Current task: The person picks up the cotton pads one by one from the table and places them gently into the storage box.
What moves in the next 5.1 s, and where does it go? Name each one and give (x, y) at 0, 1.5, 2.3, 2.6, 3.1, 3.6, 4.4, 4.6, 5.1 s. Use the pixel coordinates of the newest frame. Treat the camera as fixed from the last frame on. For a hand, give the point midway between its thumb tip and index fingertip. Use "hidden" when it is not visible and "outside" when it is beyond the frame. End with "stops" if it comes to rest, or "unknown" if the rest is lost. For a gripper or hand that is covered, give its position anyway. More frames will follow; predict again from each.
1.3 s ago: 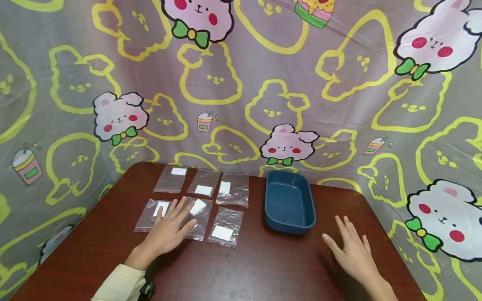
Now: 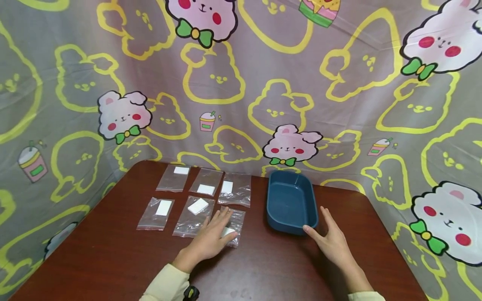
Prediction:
clear zip bag with cotton pad: (233, 226) (230, 223) (230, 220) (231, 220) (231, 219) (232, 215) (241, 208) (246, 206) (259, 202)
left hand: (234, 222) (238, 229) (236, 227) (236, 227) (236, 224) (236, 216) (246, 208) (253, 206) (263, 204)
right hand: (313, 216) (303, 213) unknown

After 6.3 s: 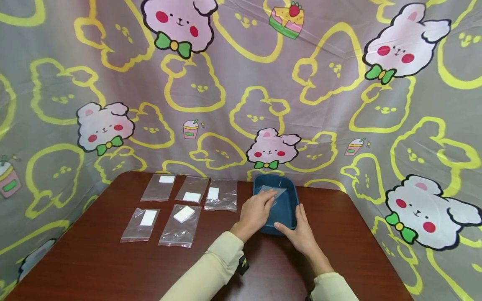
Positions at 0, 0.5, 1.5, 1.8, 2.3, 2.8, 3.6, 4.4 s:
clear zip bag with cotton pad: (269, 195) (278, 193) (274, 210) stops
left hand: (276, 196) (285, 195) (286, 197) (285, 197) (282, 200) (264, 203) (223, 209) (192, 220)

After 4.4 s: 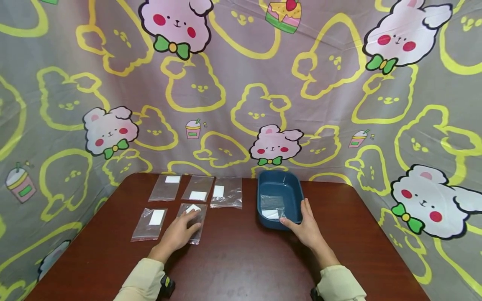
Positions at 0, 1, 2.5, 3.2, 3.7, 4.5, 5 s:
clear zip bag with cotton pad: (191, 222) (190, 219) (190, 218) (191, 214) (190, 209) (194, 207) (207, 207)
left hand: (199, 218) (195, 222) (192, 220) (187, 216) (186, 211) (190, 207) (203, 206)

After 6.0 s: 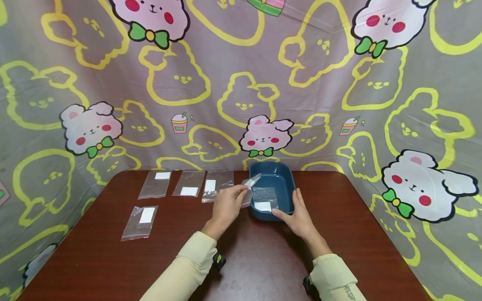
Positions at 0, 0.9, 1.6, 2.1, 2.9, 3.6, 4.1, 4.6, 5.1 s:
clear zip bag with cotton pad: (249, 188) (276, 185) (277, 187) (279, 195) (270, 196) stops
left hand: (248, 189) (276, 180) (278, 181) (280, 185) (272, 187) (230, 194) (192, 198) (160, 204) (147, 212)

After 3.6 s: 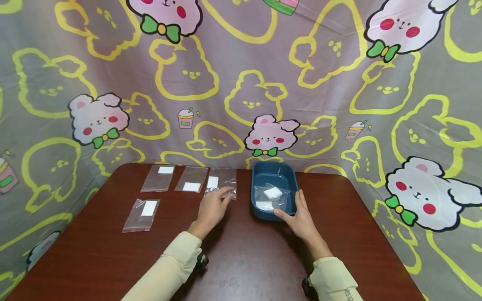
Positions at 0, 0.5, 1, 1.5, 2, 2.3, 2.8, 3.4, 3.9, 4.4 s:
clear zip bag with cotton pad: (142, 215) (142, 215) (142, 215) (142, 215) (143, 213) (145, 213) (146, 213) (147, 212) (147, 212) (151, 210)
left hand: (233, 192) (195, 194) (163, 198) (150, 206) (148, 207) (148, 209) (148, 209) (147, 210) (146, 208) (150, 205)

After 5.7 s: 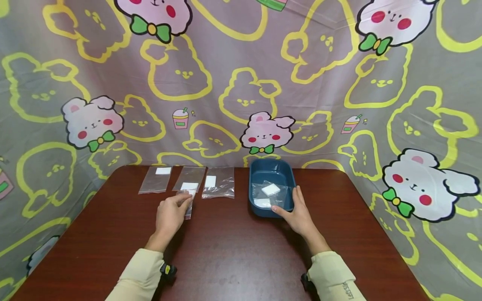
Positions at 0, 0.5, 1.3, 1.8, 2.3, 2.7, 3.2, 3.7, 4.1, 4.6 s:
clear zip bag with cotton pad: (187, 203) (218, 196) (260, 187) (279, 184) (280, 184) (280, 190) (267, 195) stops
left hand: (191, 197) (222, 191) (267, 184) (283, 180) (285, 180) (284, 179) (266, 177) (226, 174) (199, 176) (169, 177)

